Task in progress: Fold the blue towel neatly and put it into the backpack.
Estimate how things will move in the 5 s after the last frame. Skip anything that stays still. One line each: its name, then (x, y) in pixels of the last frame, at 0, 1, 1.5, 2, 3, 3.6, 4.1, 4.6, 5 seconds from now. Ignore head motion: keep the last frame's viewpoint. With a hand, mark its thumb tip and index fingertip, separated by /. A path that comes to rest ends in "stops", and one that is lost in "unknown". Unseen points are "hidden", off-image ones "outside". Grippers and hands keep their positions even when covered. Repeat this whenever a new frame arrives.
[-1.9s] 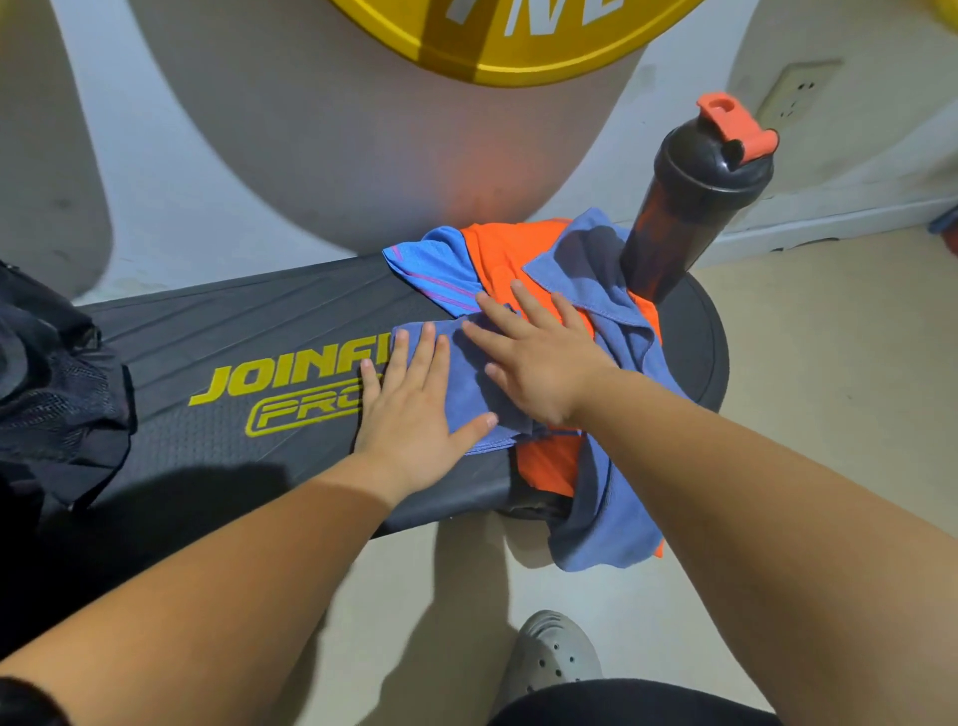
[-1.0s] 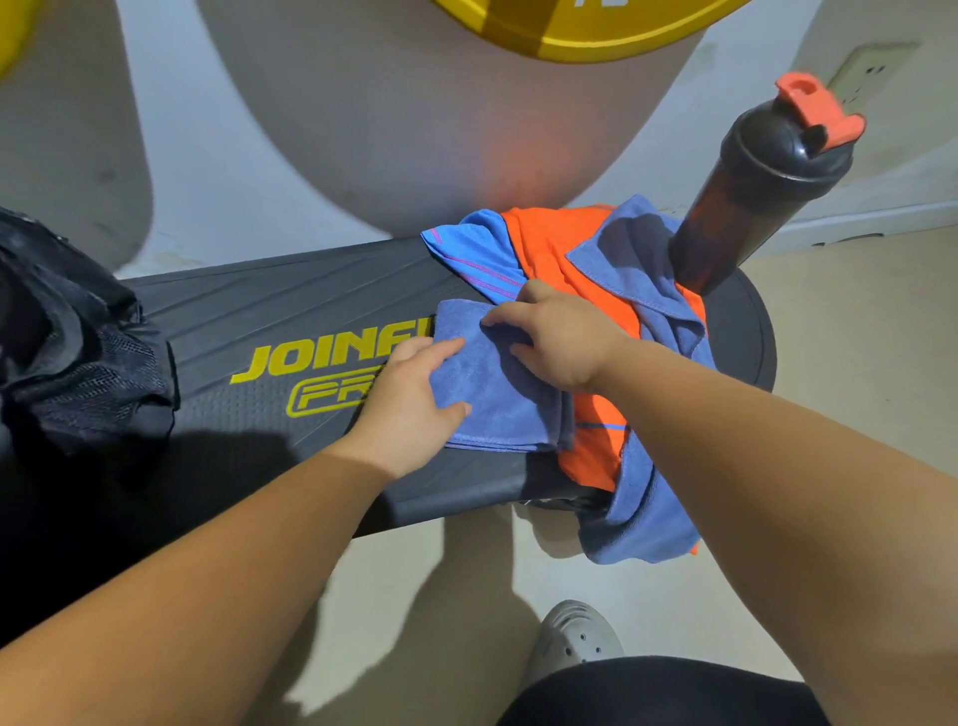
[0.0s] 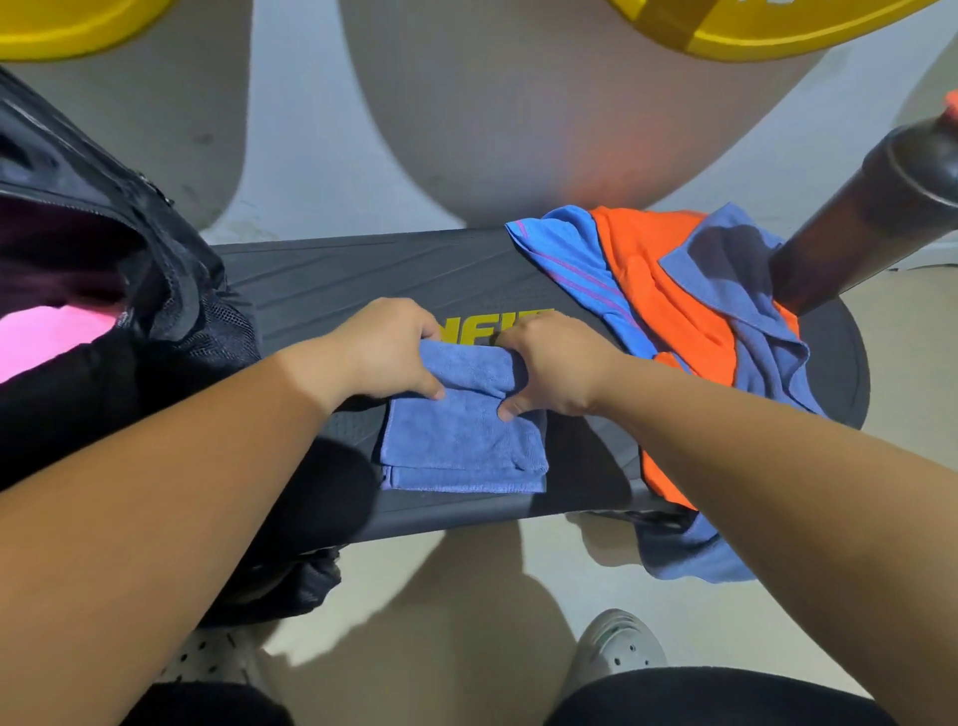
blue towel: (464, 419) (469, 413) (475, 412) (487, 420) (144, 366) outside outside outside outside
black backpack: (105, 329) (105, 329) (105, 329) (105, 329) (105, 329) (198, 381) (205, 369) (208, 372) (210, 363)
left hand: (441, 397)/(416, 365) (453, 378)/(458, 349) (470, 404)/(458, 338) (477, 419)/(498, 360) (23, 418)/(49, 259) outside outside outside outside
right hand: (500, 419)/(509, 366) (485, 389)/(503, 364) (485, 398)/(490, 343) (527, 438)/(533, 371) (97, 210)/(57, 136) outside outside outside outside

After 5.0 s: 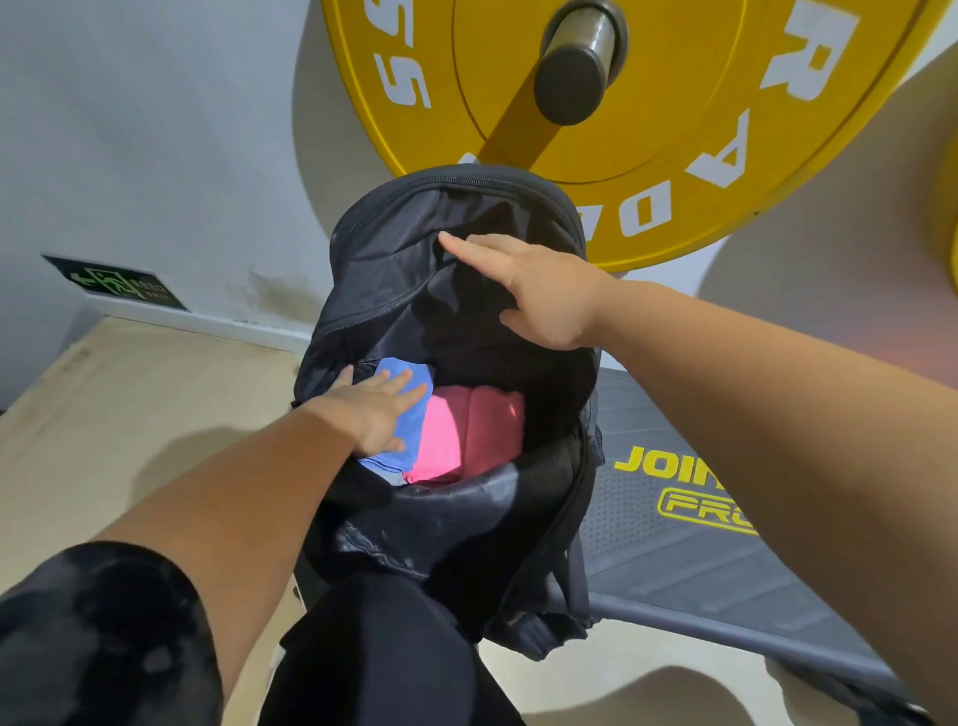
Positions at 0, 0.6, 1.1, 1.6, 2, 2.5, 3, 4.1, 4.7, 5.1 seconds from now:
black backpack: (454, 419) (435, 422) (437, 383) stops
left hand: (402, 438)/(420, 383) (499, 425)/(498, 387) (850, 571)/(833, 499) outside outside outside outside (806, 493)/(811, 524) (822, 533)/(796, 526) (804, 509)/(779, 514)
right hand: (520, 307)/(445, 233) (561, 358)/(506, 297) (928, 595)/(917, 549) outside outside outside outside outside outside outside

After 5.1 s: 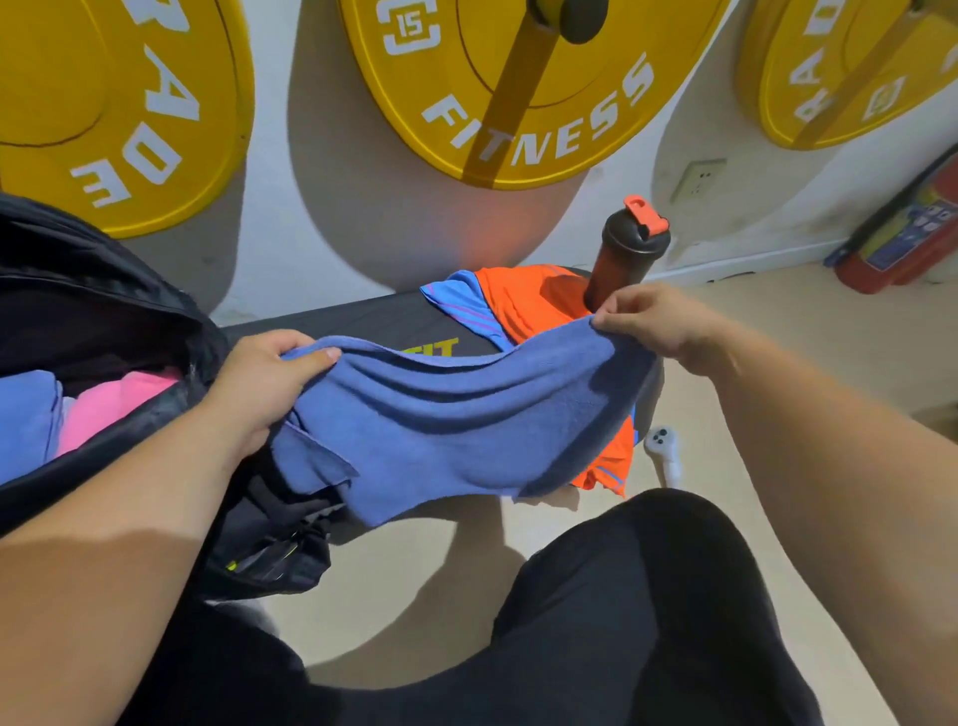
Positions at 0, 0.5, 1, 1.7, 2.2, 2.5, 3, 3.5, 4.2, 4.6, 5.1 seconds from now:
blue towel: (457, 419) (447, 384) (446, 364) (443, 356) (446, 352) (457, 339) (458, 344) (431, 349) (456, 356) (456, 364) (459, 367)
left hand: (338, 350)/(330, 362) (324, 334)/(325, 346) (342, 310)/(330, 302) (327, 425)/(319, 425) (327, 403)/(333, 365) (368, 381)/(368, 352) (339, 416)/(333, 401) (262, 391)/(284, 379) (447, 394)/(459, 366) (486, 450)/(468, 404) (472, 437)/(468, 442)
right hand: (592, 318)/(603, 331) (570, 296)/(547, 297) (537, 259)/(531, 241) (402, 369)/(412, 332) (393, 372)/(401, 355) (371, 323)/(356, 337) (392, 291)/(367, 321) (355, 266)/(321, 300) (454, 252)/(422, 291) (459, 271)/(442, 316) (480, 287)/(458, 328)

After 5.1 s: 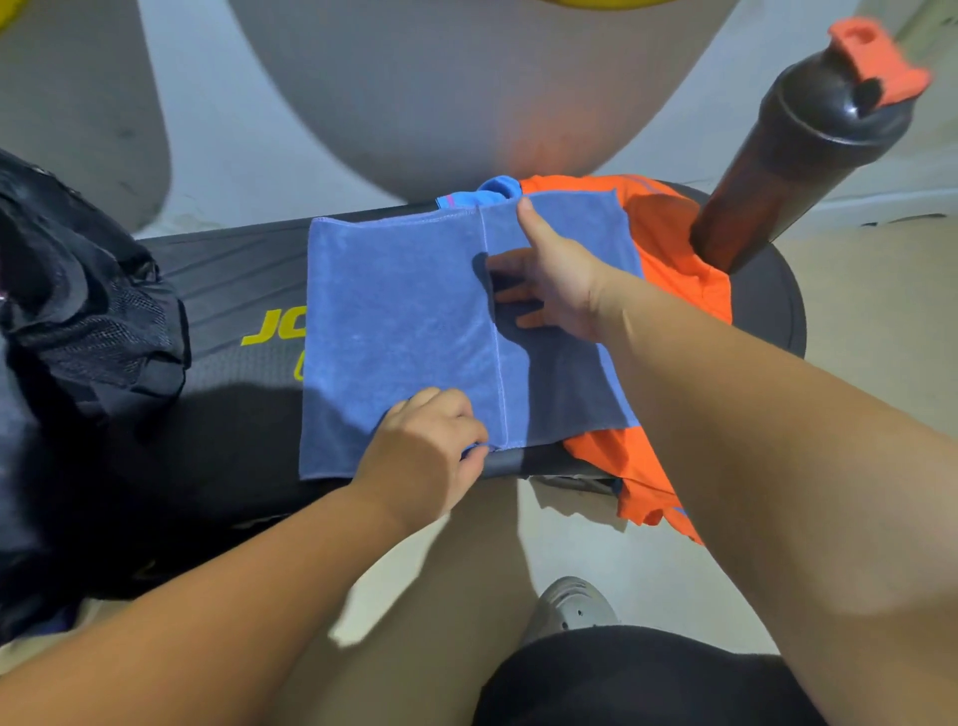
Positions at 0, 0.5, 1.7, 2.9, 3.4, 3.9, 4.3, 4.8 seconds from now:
blue towel: (464, 337) (465, 332) (499, 335) (376, 349) (384, 350) (386, 343) (398, 348) (407, 359)
left hand: (480, 443)/(474, 448) (490, 404)/(490, 402) (392, 391)/(352, 416) (406, 422)/(380, 423) (524, 459)/(476, 414) (501, 408)/(490, 416) (545, 426)/(531, 424) (389, 331)/(355, 278)
right hand: (519, 200)/(480, 266) (510, 169)/(462, 232) (395, 257)/(400, 275) (394, 228)/(425, 268) (462, 224)/(483, 271) (479, 182)/(475, 220) (492, 218)/(498, 265) (421, 306)/(441, 255)

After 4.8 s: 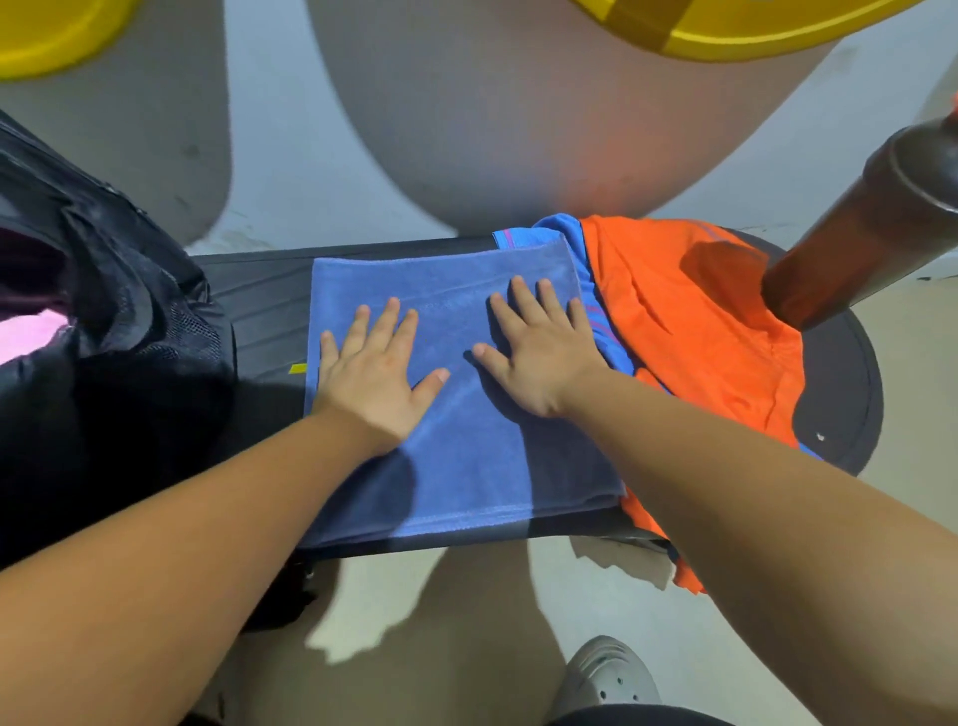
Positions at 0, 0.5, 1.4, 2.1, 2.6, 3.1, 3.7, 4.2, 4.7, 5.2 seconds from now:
blue towel: (457, 397) (450, 403) (461, 404) (459, 395) (452, 430) (445, 451) (433, 448) (433, 442) (431, 446) (444, 441)
left hand: (441, 368)/(408, 310) (432, 334)/(398, 261) (369, 270)/(364, 258) (339, 256)/(346, 254) (316, 383)/(324, 390) (281, 518)/(310, 509) (381, 447)/(373, 398) (391, 459)/(362, 381) (366, 446)/(339, 380) (338, 456)/(331, 365)
right hand: (477, 344)/(497, 291) (463, 336)/(494, 271) (521, 251)/(518, 245) (533, 241)/(531, 237) (579, 362)/(575, 354) (625, 473)/(602, 462) (460, 426)/(479, 385) (463, 433)/(492, 364) (415, 436)/(449, 363) (415, 435)/(449, 365)

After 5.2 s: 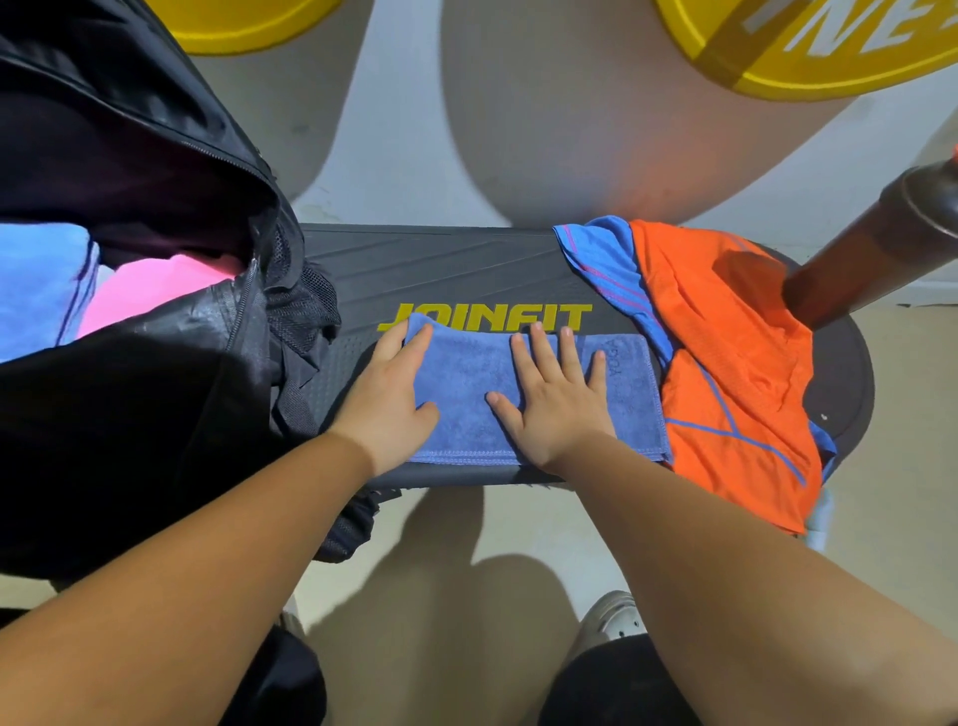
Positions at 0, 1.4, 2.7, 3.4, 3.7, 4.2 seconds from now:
blue towel: (516, 397) (596, 396) (535, 407) (532, 379) (540, 388) (532, 403)
left hand: (428, 401)/(425, 324) (595, 395)/(570, 340) (513, 380)/(481, 324) (506, 352)/(493, 334) (532, 339)/(523, 346) (537, 405)/(534, 348)
right hand: (493, 390)/(519, 335) (610, 396)/(623, 343) (586, 380)/(615, 395) (568, 378)/(586, 340) (575, 347)/(574, 359) (561, 382)/(564, 361)

